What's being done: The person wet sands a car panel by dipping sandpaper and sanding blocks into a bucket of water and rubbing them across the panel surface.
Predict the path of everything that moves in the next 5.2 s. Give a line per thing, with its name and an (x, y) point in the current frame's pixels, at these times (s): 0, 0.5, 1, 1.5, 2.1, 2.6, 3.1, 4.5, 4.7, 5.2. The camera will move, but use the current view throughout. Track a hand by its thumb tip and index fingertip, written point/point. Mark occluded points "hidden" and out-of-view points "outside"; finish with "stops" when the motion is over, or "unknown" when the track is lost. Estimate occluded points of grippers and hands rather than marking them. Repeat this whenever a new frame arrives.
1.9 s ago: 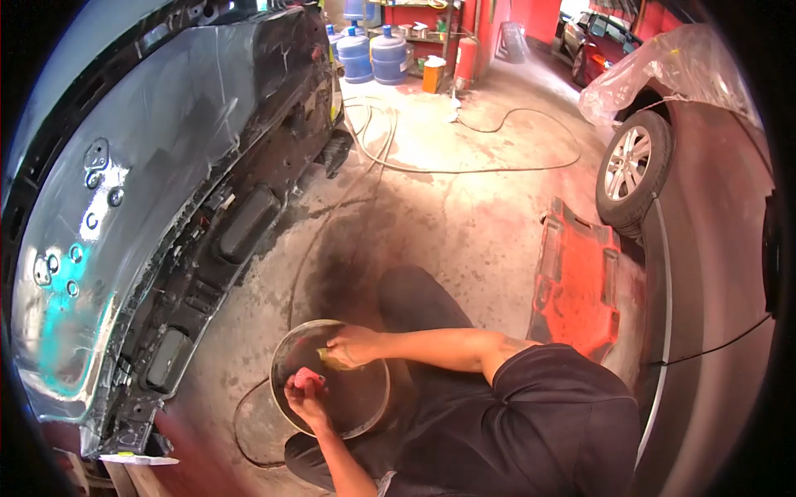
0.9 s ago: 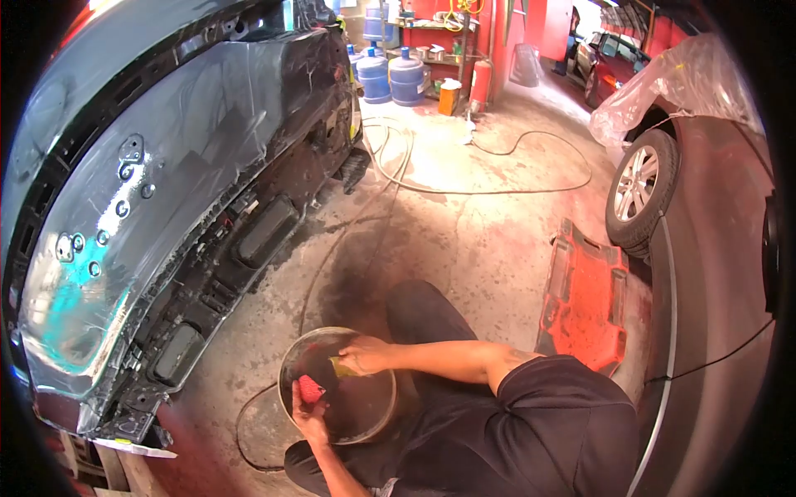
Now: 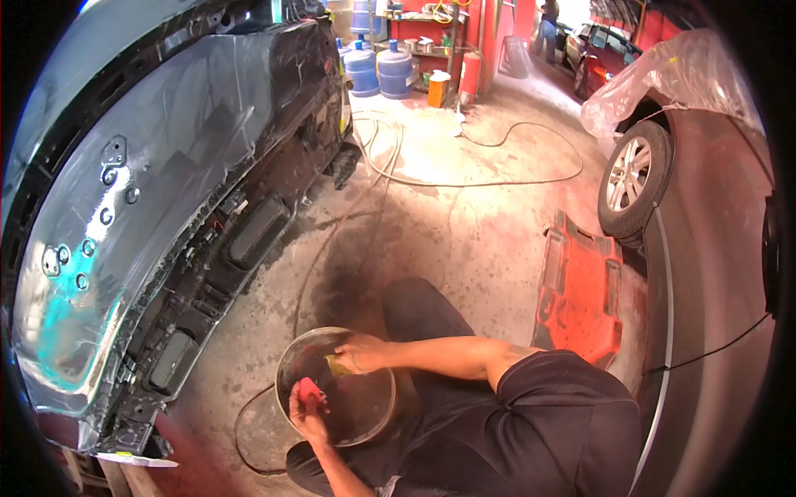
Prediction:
red and blue sanding block: (310, 391) (307, 391) (291, 389) (292, 393) (230, 418) hidden hidden (234, 375) (222, 374) (200, 405)
left hand: (312, 393)/(298, 382) (312, 394)/(291, 384) (293, 390)/(277, 385) (298, 395)/(289, 390) (210, 425)/(213, 402) outside outside (229, 376)/(220, 359) (218, 379)/(217, 375) (197, 411)/(188, 399)

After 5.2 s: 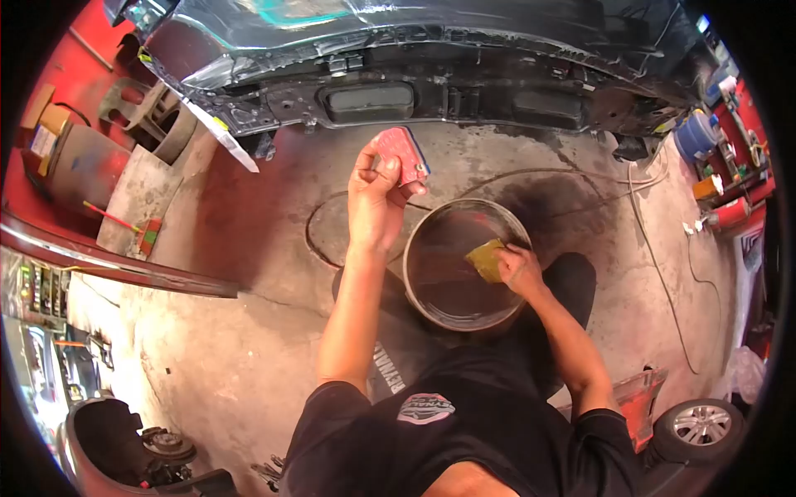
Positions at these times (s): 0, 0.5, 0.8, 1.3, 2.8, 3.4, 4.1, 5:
red and blue sanding block: (402, 157) (374, 159) (319, 122) outside (433, 3) outside (295, 44) (278, 58)
left hand: (394, 158)/(394, 140) (359, 159)/(360, 135) (332, 140)/(313, 99) outside (430, 17)/outside outside (291, 48)/(290, 39) (293, 72)/(288, 60)
right hand: (503, 261)/(496, 252) (502, 259)/(497, 250) (502, 259)/(496, 250) (504, 245)/(498, 236) (506, 241)/(500, 237) stops

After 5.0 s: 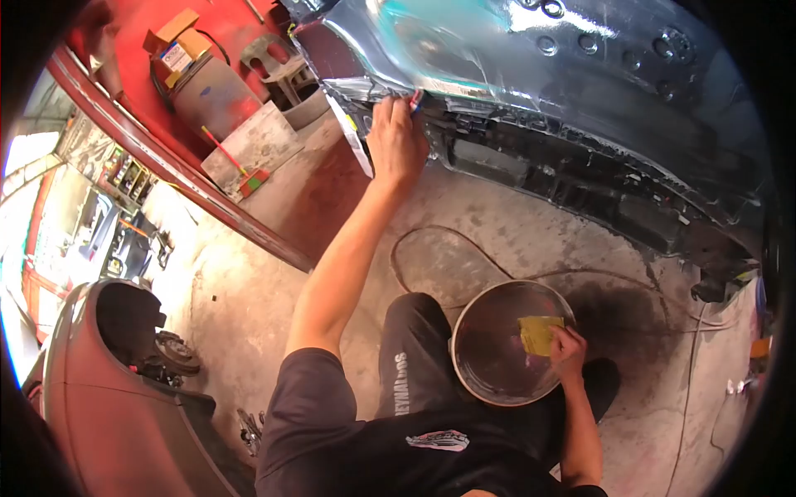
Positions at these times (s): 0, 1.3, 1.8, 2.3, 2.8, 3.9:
red and blue sanding block: (410, 101) outside (445, 16) outside outside (428, 74)
left hand: (421, 118)/(419, 105) outside (461, 30)/(454, 17) (471, 16)/outside (357, 0)/outside (417, 85)/(428, 66)

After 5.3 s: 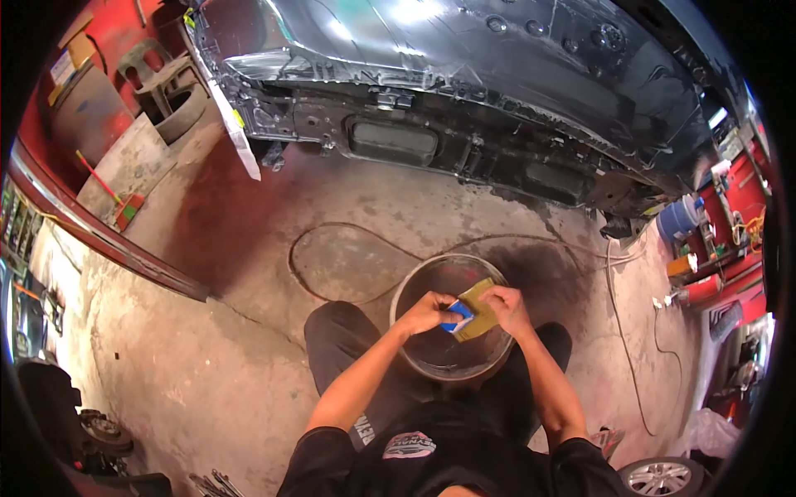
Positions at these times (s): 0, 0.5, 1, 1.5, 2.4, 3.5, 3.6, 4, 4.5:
red and blue sanding block: (456, 316) (439, 295) (468, 289) (463, 292) (453, 286) (455, 300) (455, 298) (457, 327) (491, 243)
yellow and gray sandpaper sheet: (476, 311) (455, 273) (451, 287) (451, 299) (457, 280) (456, 307) (458, 310) (456, 326) (492, 238)
left hand: (462, 321)/(466, 313) (446, 296)/(448, 290) (440, 295)/(441, 268) (442, 296)/(450, 289) (443, 300)/(448, 283) (445, 307)/(441, 276) (449, 305)/(444, 273) (442, 285)/(436, 272) (425, 272)/(420, 256)
right hand: (489, 299)/(483, 296) (444, 317)/(450, 289) (467, 301)/(466, 280) (457, 309)/(463, 284) (452, 302)/(456, 282) (448, 312)/(449, 293) (451, 309)/(455, 292) (453, 333)/(458, 325) (496, 266)/(494, 237)

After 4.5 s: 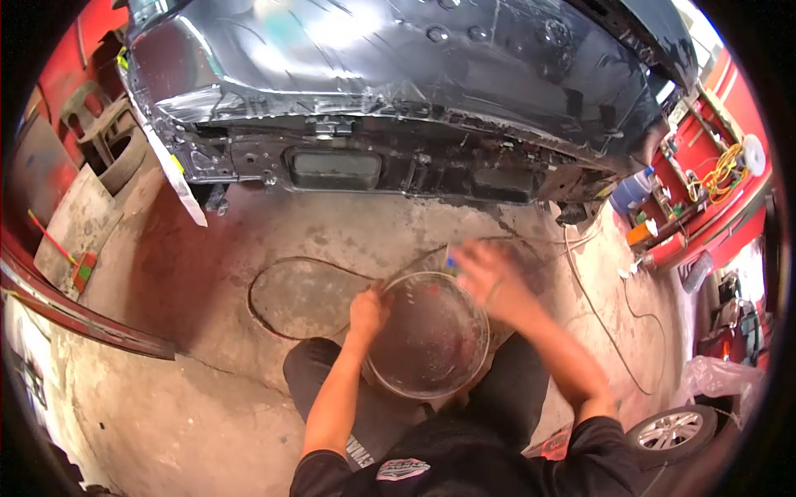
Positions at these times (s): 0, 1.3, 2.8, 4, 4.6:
red and blue sanding block: (453, 260) (322, 61) (355, 73) (409, 69) (357, 17)
yellow and gray sandpaper sheet: (453, 255) (313, 68) (344, 77) (397, 70) (347, 16)
right hand: (462, 282)/(454, 253) (335, 70)/(318, 59) (380, 81)/(333, 73) (399, 79)/(384, 56) (345, 42)/(336, 12)

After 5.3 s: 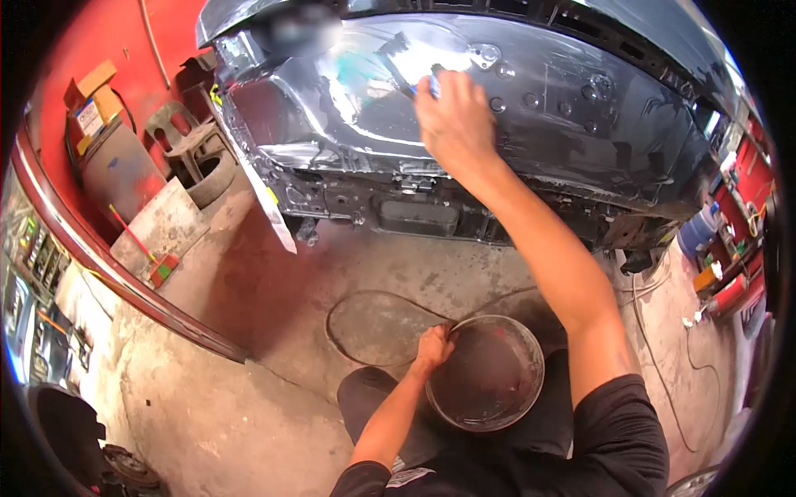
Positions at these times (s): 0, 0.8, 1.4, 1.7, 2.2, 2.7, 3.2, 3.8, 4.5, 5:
red and blue sanding block: (429, 86) (446, 45) (351, 39) (349, 46) (325, 47) (316, 41) (318, 40) (377, 49) (388, 52) (373, 67)
yellow and gray sandpaper sheet: (420, 87) (438, 52) (356, 44) (346, 52) (325, 54) (315, 53) (315, 53) (369, 62) (384, 65) (371, 80)
right hand: (424, 109)/(426, 86) (447, 65)/(429, 42) (366, 61)/(341, 48) (353, 67)/(337, 52) (346, 63)/(329, 47) (325, 58)/(316, 42) (344, 57)/(315, 43) (377, 61)/(352, 45) (399, 66)/(365, 49) (384, 77)/(353, 63)

